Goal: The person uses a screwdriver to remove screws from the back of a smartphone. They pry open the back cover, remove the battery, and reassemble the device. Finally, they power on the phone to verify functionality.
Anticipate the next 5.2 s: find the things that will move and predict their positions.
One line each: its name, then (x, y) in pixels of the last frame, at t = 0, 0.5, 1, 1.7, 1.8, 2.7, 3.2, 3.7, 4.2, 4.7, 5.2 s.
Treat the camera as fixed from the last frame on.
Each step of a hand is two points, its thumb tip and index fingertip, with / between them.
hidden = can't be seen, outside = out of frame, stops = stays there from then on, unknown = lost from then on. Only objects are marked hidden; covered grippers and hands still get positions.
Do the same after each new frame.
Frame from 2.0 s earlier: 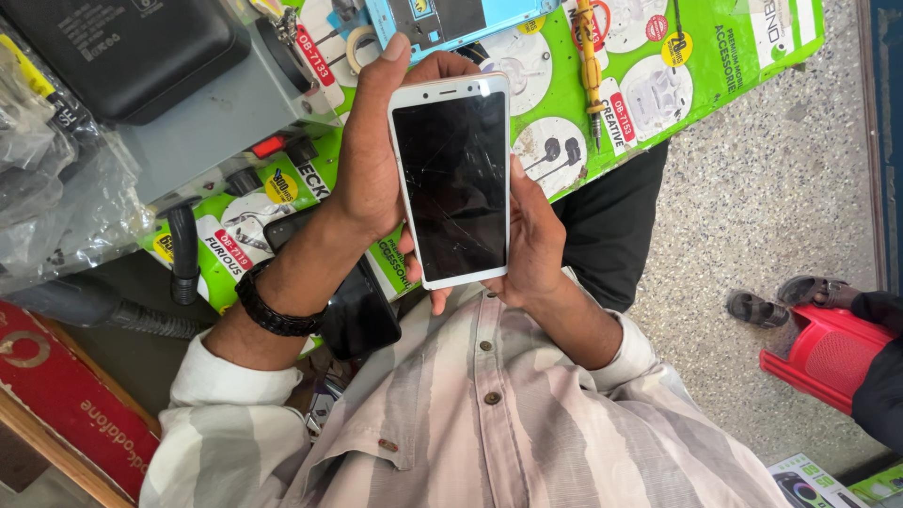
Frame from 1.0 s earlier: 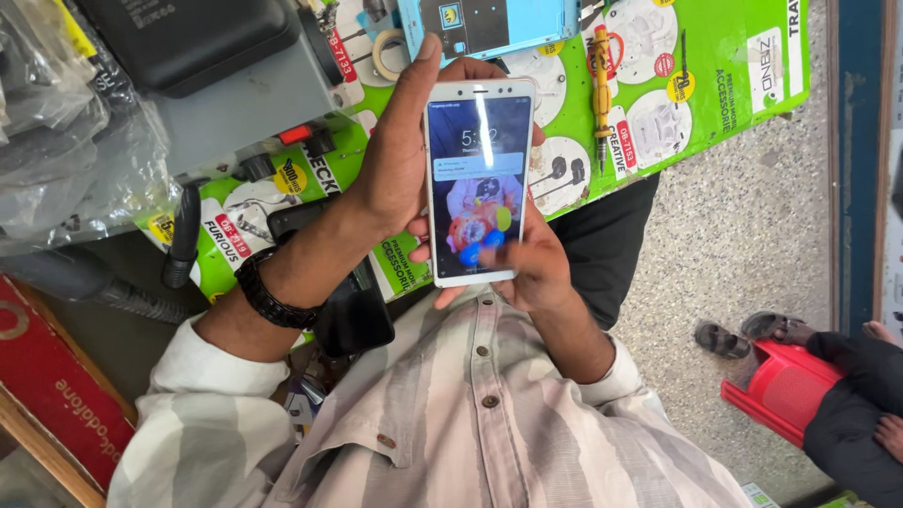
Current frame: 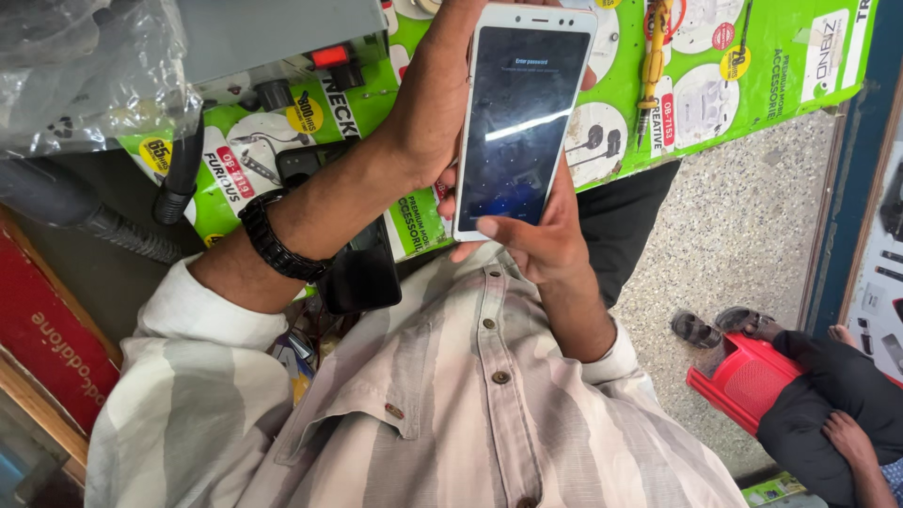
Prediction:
white smartphone: (521, 124) (584, 46) (586, 47) (581, 43) (582, 43) (597, 45) (600, 43) (588, 43) (577, 49) stops
left hand: outside/(568, 37) (531, 93)/outside (520, 95)/outside (521, 91)/(558, 2) (524, 87)/(555, 7) (550, 104)/(564, 7) (557, 75)/(561, 24) (550, 81)/(550, 14) (520, 88)/(556, 9) (524, 94)/(561, 8) (519, 98)/(552, 15)
right hand: (483, 219)/(511, 109) (585, 138)/(603, 11) (569, 130)/(606, 13) (545, 128)/(596, 15) (565, 145)/(600, 27) (631, 76)/(589, 50) (575, 92)/(578, 51) (581, 101)/(579, 53) (572, 147)/(582, 38) (567, 150)/(584, 39) (538, 160)/(599, 34)

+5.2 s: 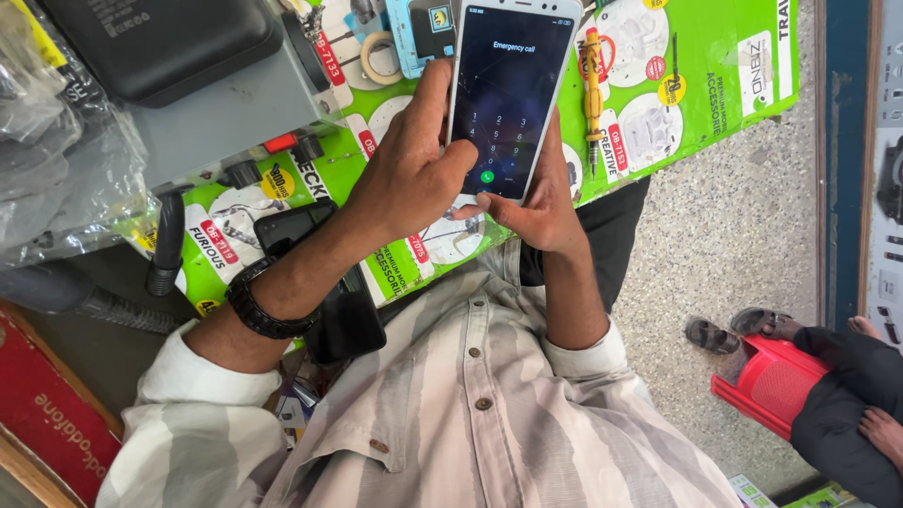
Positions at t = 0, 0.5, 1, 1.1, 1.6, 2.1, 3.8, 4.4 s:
white smartphone: (508, 102) (511, 105) (497, 106) (501, 106) (488, 117) (483, 130) (801, 46) (723, 60)
black rounded rectangular case: (167, 35) (167, 35) (167, 35) (167, 35) (167, 35) (167, 35) outside (110, 26)
left hand: (459, 147)/(475, 75) (479, 151)/(452, 46) (505, 172)/(442, 53) (497, 174)/(456, 59) (504, 179)/(440, 67) (498, 184)/(433, 74) (243, 0)/outside (126, 195)/outside
right hand: (490, 197)/(527, 81) (571, 127)/(507, 101) (563, 105)/(502, 89) (563, 103)/(506, 85) (549, 100)/(482, 91) (546, 135)/(462, 132) (811, 49)/(794, 34) (800, 166)/(764, 158)

